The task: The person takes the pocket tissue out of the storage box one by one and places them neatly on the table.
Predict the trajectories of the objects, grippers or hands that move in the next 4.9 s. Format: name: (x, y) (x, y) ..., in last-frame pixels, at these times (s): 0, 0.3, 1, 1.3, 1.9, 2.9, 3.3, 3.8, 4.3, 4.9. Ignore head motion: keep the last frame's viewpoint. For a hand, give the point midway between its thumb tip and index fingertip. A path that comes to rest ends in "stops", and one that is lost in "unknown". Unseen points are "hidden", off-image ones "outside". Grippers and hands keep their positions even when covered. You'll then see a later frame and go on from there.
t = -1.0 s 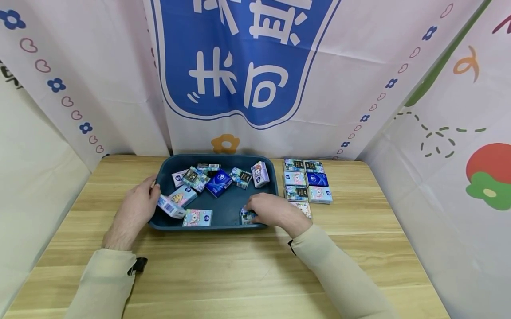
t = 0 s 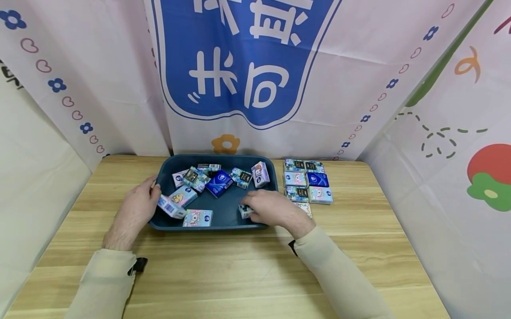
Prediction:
teal and black tissue pack: (247, 211) (251, 206) (270, 199) (282, 197) (302, 199) (322, 205) (323, 208) stops
right hand: (238, 209) (241, 206) (262, 199) (273, 198) (292, 201) (311, 207) (312, 209) (310, 211) (310, 211) (301, 203)

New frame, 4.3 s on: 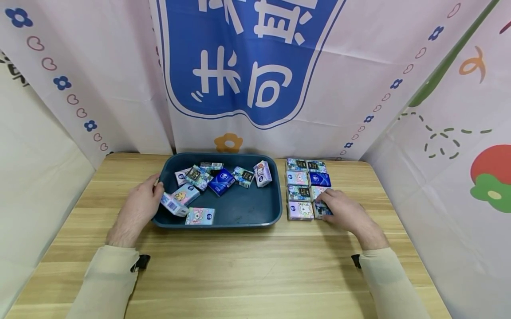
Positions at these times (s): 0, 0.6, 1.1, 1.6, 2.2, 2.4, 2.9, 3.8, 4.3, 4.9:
dark blue tissue pack: (222, 182) (222, 182) (222, 182) (222, 182) (222, 182) (222, 182) (222, 182) (220, 181) (220, 189) (221, 192)
right hand: (312, 210) (303, 202) (282, 193) (259, 192) (237, 197) (230, 197) (218, 194) (208, 196) stops

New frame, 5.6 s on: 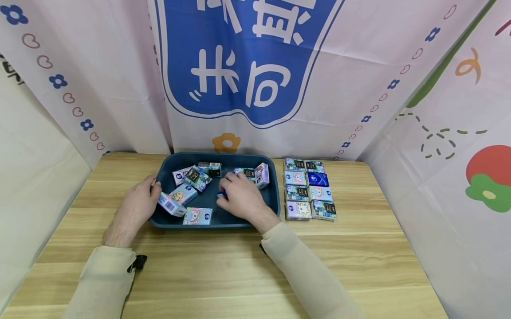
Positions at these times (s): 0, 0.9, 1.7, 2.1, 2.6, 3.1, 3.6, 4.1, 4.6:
dark blue tissue pack: (224, 191) (252, 176) (281, 161) (298, 157) (316, 158) (328, 158) (335, 160) (337, 163) (336, 164)
right hand: (215, 194) (242, 174) (272, 159) (289, 155) (307, 154) (318, 155) (326, 157) stops

